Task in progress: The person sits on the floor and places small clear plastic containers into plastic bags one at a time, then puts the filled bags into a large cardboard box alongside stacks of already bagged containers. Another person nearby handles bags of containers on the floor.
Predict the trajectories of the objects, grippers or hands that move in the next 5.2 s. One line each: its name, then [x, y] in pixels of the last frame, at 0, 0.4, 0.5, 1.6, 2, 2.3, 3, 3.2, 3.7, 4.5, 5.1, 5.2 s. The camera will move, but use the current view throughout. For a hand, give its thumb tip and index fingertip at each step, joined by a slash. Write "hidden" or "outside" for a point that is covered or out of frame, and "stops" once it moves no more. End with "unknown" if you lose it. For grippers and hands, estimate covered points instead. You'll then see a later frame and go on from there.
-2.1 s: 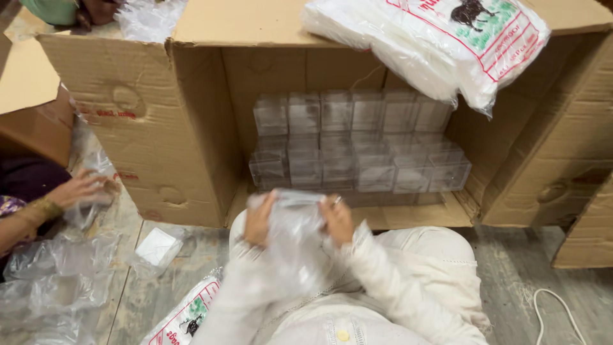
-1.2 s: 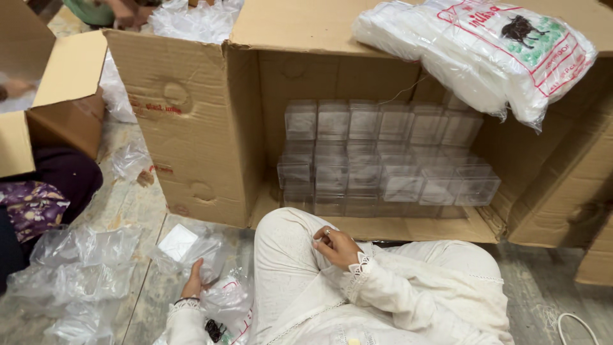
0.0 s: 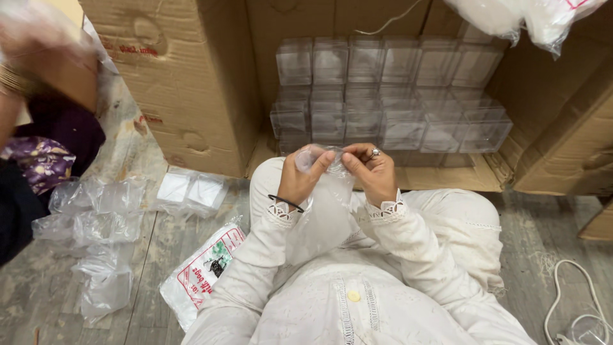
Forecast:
clear plastic container: [402, 131] [402, 131] [402, 131] [280, 209] [302, 246] [211, 216] [223, 207] [228, 203] stops
clear plastic container: [443, 134] [443, 134] [443, 134] [443, 134] [443, 134] [434, 127] [368, 136] [358, 134] [362, 130] stops
thin clear plastic bag: [324, 196] [336, 204] [341, 205] [276, 221] [305, 253] [210, 218] [221, 209] [225, 205] stops
thin clear plastic bag: hidden hidden hidden hidden hidden [214, 271] [249, 198] [293, 189] [332, 193] [347, 215] [345, 201] [345, 202]
left hand: [333, 153]/[331, 157] [341, 159]/[344, 176] [326, 168]/[340, 179] [258, 192]/[265, 192] [286, 246]/[295, 242] [202, 208]/[206, 210] [240, 163]/[260, 162] [278, 134]/[299, 131] [328, 151]/[330, 146] [333, 174]/[338, 182] [346, 171]/[346, 177] [343, 169]/[344, 179]
right hand: [349, 158]/[348, 153] [362, 166]/[359, 174] [370, 174]/[368, 183] [304, 189]/[303, 197] [285, 204]/[287, 203] [412, 152]/[434, 116] [369, 147]/[374, 122] [354, 139]/[358, 117] [347, 155]/[345, 151] [361, 167]/[359, 172] [368, 170]/[366, 176] [367, 174]/[365, 172]

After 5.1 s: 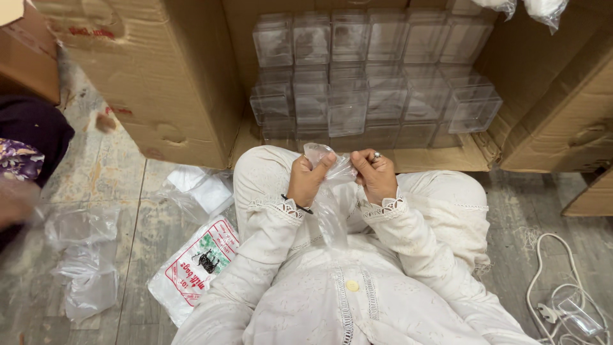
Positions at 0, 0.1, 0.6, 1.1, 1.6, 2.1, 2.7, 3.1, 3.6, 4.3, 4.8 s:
clear plastic container: [347, 115] [347, 115] [347, 115] [347, 115] [347, 115] [347, 115] [347, 115] [347, 115] [347, 115] [284, 190] [288, 203]
thin clear plastic bag: [332, 187] [332, 187] [339, 192] [339, 180] [342, 187] [343, 184] [343, 185] [342, 193] [344, 170] [289, 196] [289, 206]
left hand: [332, 156]/[333, 162] [329, 154]/[331, 164] [330, 154]/[331, 163] [327, 155]/[330, 162] [338, 161]/[340, 166] [337, 163]/[341, 165] [339, 164]/[338, 176] [324, 169]/[330, 179] [311, 148]/[311, 144] [267, 171]/[270, 176] [265, 206]/[269, 218]
right hand: [356, 154]/[354, 160] [354, 158]/[352, 157] [355, 161]/[353, 161] [354, 160]/[352, 164] [356, 159]/[352, 163] [360, 156]/[359, 165] [352, 163]/[352, 167] [358, 159]/[357, 164] [374, 150]/[369, 140] [309, 161]/[312, 175] [297, 174]/[296, 174]

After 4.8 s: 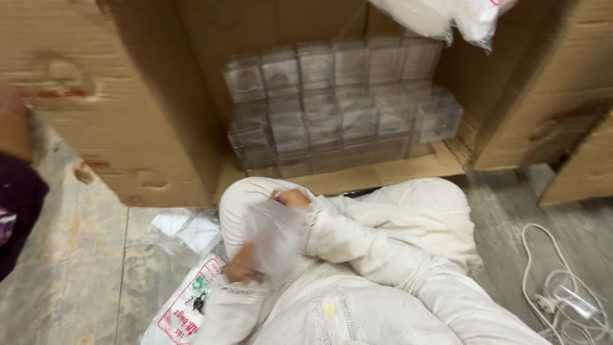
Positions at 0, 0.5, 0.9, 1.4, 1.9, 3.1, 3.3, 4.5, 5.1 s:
clear plastic container: [275, 233] [180, 231] [134, 257] stops
clear plastic container: [439, 119] [434, 116] [351, 124] [344, 131] stops
thin clear plastic bag: [275, 240] [185, 233] [144, 259] stops
printed milk bags packet: [187, 307] [187, 307] [187, 307] outside [144, 320] [238, 273] [232, 280] [243, 264] [248, 265]
left hand: [254, 236]/[259, 248] [170, 233]/[191, 253] [227, 248]/[188, 247] [233, 307]/[221, 281] [134, 261]/[143, 268] [291, 255]/[285, 239] [261, 256]/[228, 228] [295, 254]/[244, 215] [290, 252]/[238, 214]
right hand: [281, 200]/[280, 200] [414, 131]/[454, 101] [334, 135]/[367, 106] [371, 161]/[393, 131] [334, 231]/[330, 204] [316, 218]/[319, 201] [309, 207]/[315, 198] [270, 212]/[274, 209] [285, 223]/[294, 215]

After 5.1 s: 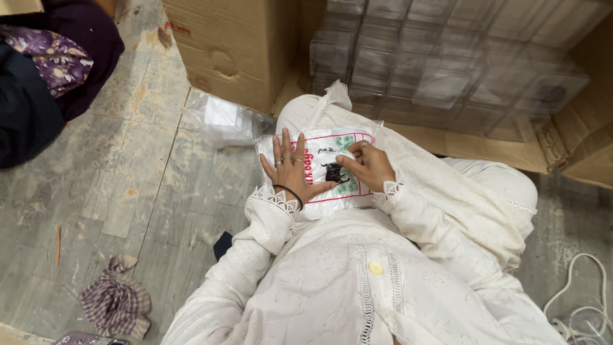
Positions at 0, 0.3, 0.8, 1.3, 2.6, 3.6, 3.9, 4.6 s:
printed milk bags packet: [324, 170] [326, 171] [323, 172] [338, 178] stops
stack of thin plastic bags: hidden [342, 154] [417, 121] [419, 103] [391, 108] [395, 128] [386, 116] [417, 143]
left hand: [334, 188]/[299, 134] [330, 187]/[293, 136] [323, 160]/[306, 128] [405, 148]/[407, 118] [383, 80]/[391, 72] [377, 86]/[413, 105] [400, 102]/[408, 101] [313, 46]/[343, 49]
right hand: [340, 159]/[350, 154] [365, 149]/[362, 154] [497, 108]/[492, 105] [510, 117]/[503, 112] [439, 112]/[461, 73] [393, 156]/[381, 150] [392, 137]/[380, 138] [420, 171]/[409, 176]

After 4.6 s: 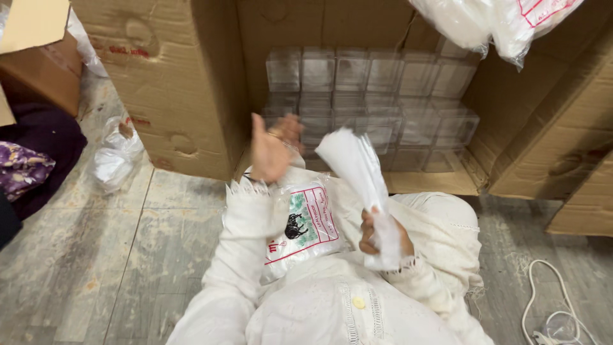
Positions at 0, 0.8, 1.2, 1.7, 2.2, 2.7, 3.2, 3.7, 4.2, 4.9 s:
stack of thin plastic bags: [366, 187] [374, 179] [322, 177] [338, 188] [339, 205] [333, 155] [332, 165] [327, 186] [315, 194] [314, 211]
left hand: [263, 121]/[288, 120] [238, 117]/[276, 118] [308, 136]/[322, 127] [335, 185]/[365, 187] [232, 117]/[243, 116] [333, 167]/[340, 157] [314, 138]/[325, 135] [323, 159]/[321, 148] [315, 163]/[313, 154] [320, 187]/[316, 176]
right hand: [374, 210]/[366, 217] [375, 204]/[368, 216] [339, 204]/[328, 201] [355, 207]/[349, 219] [356, 207]/[346, 221] [352, 180]/[347, 192] [354, 180]/[341, 184] [348, 158]/[335, 161] [330, 168]/[334, 153] [336, 182]/[336, 181]

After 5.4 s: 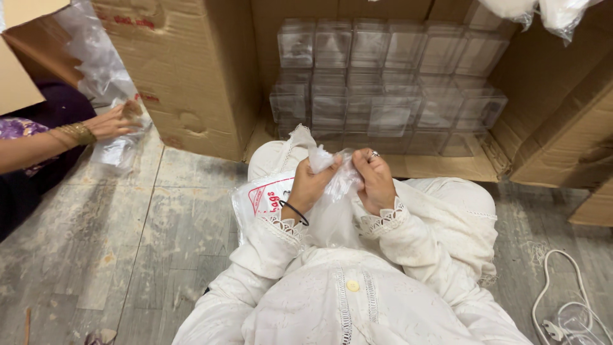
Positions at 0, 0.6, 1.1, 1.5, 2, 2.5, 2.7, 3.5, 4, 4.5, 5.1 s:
clear plastic container: [391, 116] [391, 116] [392, 121] [385, 134] [256, 146] [219, 182] [212, 180] [224, 163] stops
clear plastic container: hidden hidden hidden hidden hidden hidden hidden [366, 109] [366, 109] [366, 109] [364, 136]
stack of thin plastic bags: [333, 194] [340, 199] [356, 163] [350, 181] [257, 214] [284, 198] [296, 190] [351, 156] [341, 177] [335, 185] [328, 178]
left hand: [337, 161]/[339, 165] [347, 163]/[352, 170] [371, 105]/[369, 102] [354, 122]/[357, 128] [235, 177]/[245, 185] [228, 170]/[223, 179] [220, 174]/[203, 183] [339, 119]/[353, 109] [343, 133]/[344, 124] [343, 148]/[339, 144] [340, 113]/[347, 110]
right hand: [361, 154]/[358, 160] [374, 156]/[374, 164] [418, 108]/[418, 106] [407, 132]/[403, 125] [371, 100]/[375, 103] [473, 60]/[501, 50] [459, 52]/[500, 36] [374, 137]/[386, 108] [360, 139]/[359, 135] [365, 145]/[364, 150] [393, 118]/[391, 115]

